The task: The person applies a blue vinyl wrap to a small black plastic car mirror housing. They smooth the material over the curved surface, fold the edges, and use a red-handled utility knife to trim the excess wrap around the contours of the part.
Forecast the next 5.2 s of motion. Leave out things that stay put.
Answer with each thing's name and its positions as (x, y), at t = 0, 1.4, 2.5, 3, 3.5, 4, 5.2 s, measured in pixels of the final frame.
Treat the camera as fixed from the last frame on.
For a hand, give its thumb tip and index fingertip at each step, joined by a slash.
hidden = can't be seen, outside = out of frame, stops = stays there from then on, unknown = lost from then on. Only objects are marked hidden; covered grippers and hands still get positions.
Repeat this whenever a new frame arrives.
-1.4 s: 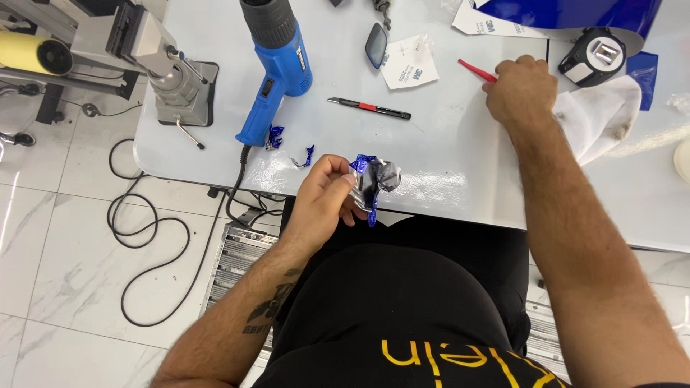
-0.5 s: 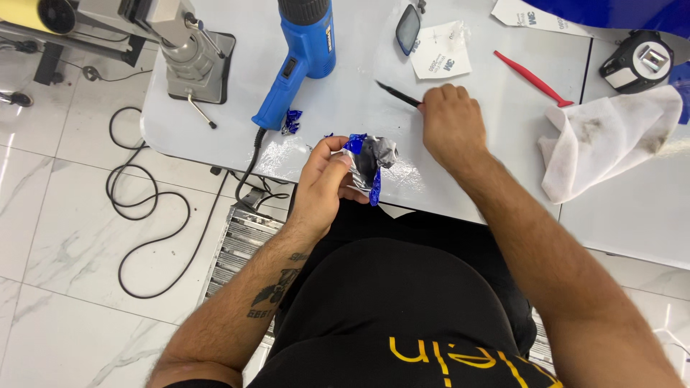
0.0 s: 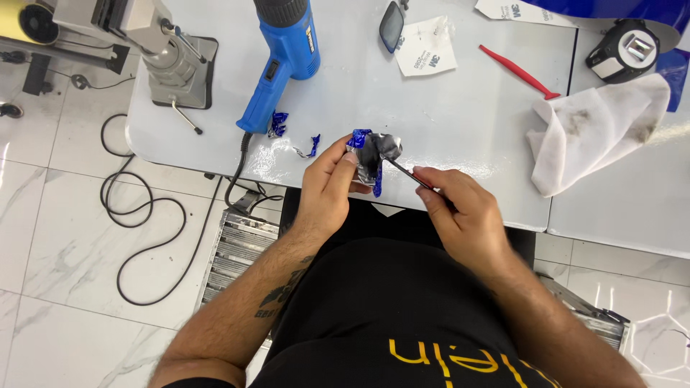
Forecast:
small black mirror housing with blue vinyl wrap: (369, 157) (376, 151) (379, 147) (376, 151) (376, 157) (371, 157) (377, 152)
red and black utility knife: (420, 181) (404, 175) (404, 174) (437, 168) (452, 147) stops
left hand: (351, 157)/(364, 136) (359, 153)/(371, 127) (373, 154)/(382, 132) (368, 159)/(377, 133) (370, 164)/(374, 136) (374, 168)/(377, 142) (376, 161)/(376, 143)
right hand: (421, 187)/(416, 172) (414, 185)/(407, 166) (411, 187)/(405, 169) (440, 180)/(436, 161) (413, 157)/(411, 152) (382, 148)/(385, 155) (391, 144)/(387, 151)

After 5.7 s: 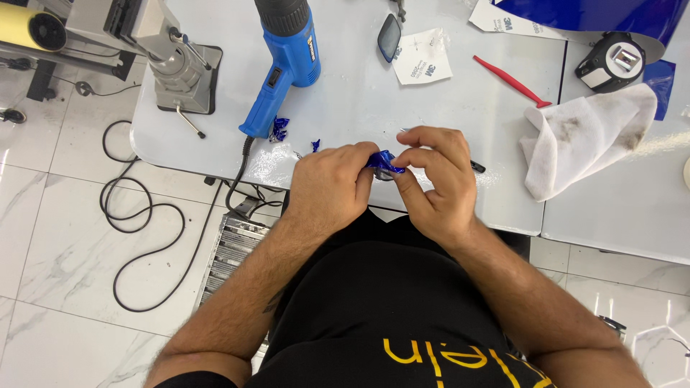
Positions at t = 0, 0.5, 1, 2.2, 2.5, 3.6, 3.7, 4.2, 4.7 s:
small black mirror housing with blue vinyl wrap: (383, 164) (377, 185) (396, 179) (392, 189) (401, 193) (395, 213) (395, 218) (405, 211) (402, 218)
left hand: (370, 166)/(376, 153) (387, 180)/(395, 168) (383, 173)/(396, 176) (391, 197)/(393, 161) (389, 195)/(394, 171) (380, 209)/(376, 231) (386, 212)/(375, 235) (381, 203)/(379, 184) (382, 184)/(388, 191)
right hand: (398, 159)/(396, 162) (405, 180)/(380, 157) (408, 171)/(374, 170) (404, 202)/(391, 167) (407, 207)/(399, 167) (400, 230)/(384, 184) (402, 233)/(378, 187) (428, 190)/(376, 203) (419, 183)/(377, 214)

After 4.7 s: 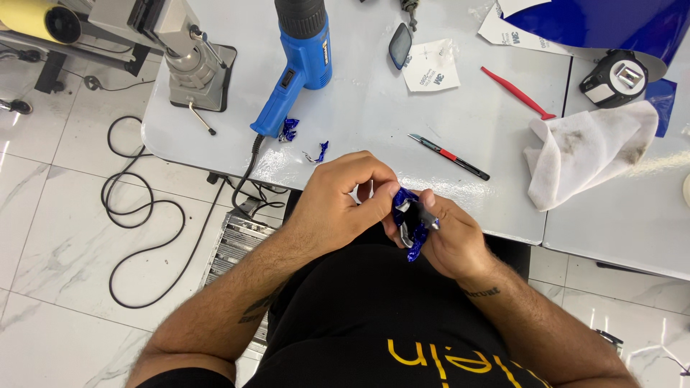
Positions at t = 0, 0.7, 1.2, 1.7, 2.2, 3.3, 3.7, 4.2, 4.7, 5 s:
small black mirror housing with blue vinyl wrap: (411, 220) (408, 208) (403, 208) (407, 214) (408, 221) (412, 224) (422, 229) (412, 230) (387, 207) (392, 210)
left hand: (393, 186)/(399, 193) (398, 200)/(410, 194) (397, 201)/(403, 187) (401, 207)/(405, 181) (399, 212)/(409, 213) (408, 222)/(418, 198) (405, 215)/(432, 192) (408, 224)/(426, 196) (374, 192)/(393, 181) (383, 193)/(398, 184)
right hand: (429, 187)/(386, 215) (427, 191)/(388, 207) (423, 190)/(386, 191) (415, 184)/(383, 194) (414, 195)/(387, 203) (407, 214)/(402, 218) (424, 220)/(408, 211) (416, 218)/(391, 209) (437, 162)/(442, 148) (422, 165)/(424, 155)

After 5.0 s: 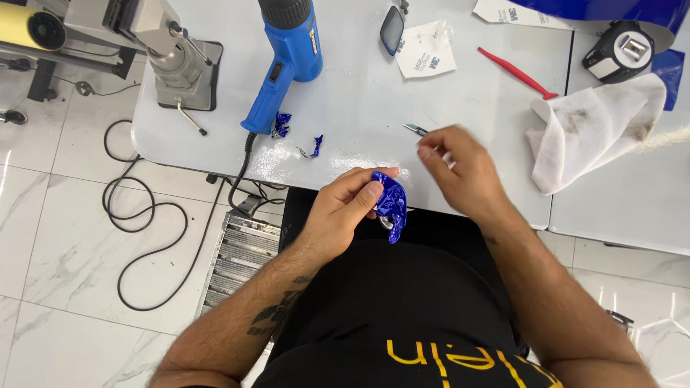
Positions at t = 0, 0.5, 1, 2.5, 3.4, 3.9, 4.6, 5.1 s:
small black mirror housing with blue vinyl wrap: (389, 202) (401, 184) (399, 177) (410, 264) (406, 268) (402, 265) (406, 220) (411, 212)
left hand: (379, 185)/(395, 174) (387, 183)/(368, 169) (391, 186)/(376, 173) (410, 261)/(407, 261) (404, 273)/(403, 274) (399, 267)/(400, 267) (420, 231)/(421, 203) (425, 218)/(415, 219)
right hand: (419, 152)/(421, 142) (421, 170)/(377, 164) (416, 176)/(383, 157) (419, 251)/(404, 247) (428, 253)/(426, 261) (445, 249)/(418, 242) (413, 228)/(423, 205) (409, 222)/(419, 200)

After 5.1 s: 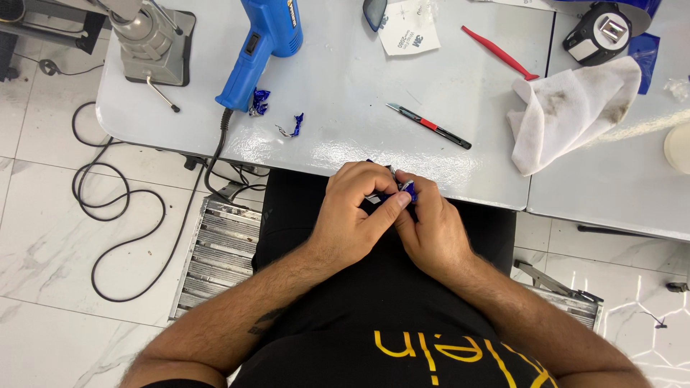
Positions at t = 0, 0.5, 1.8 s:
small black mirror housing with blue vinyl wrap: (395, 191) (389, 189) (407, 178)
left hand: (408, 196)/(398, 197) (407, 192)/(391, 194) (402, 178)/(407, 161)
right hand: (393, 203)/(403, 180) (392, 199)/(400, 180) (398, 203)/(399, 161)

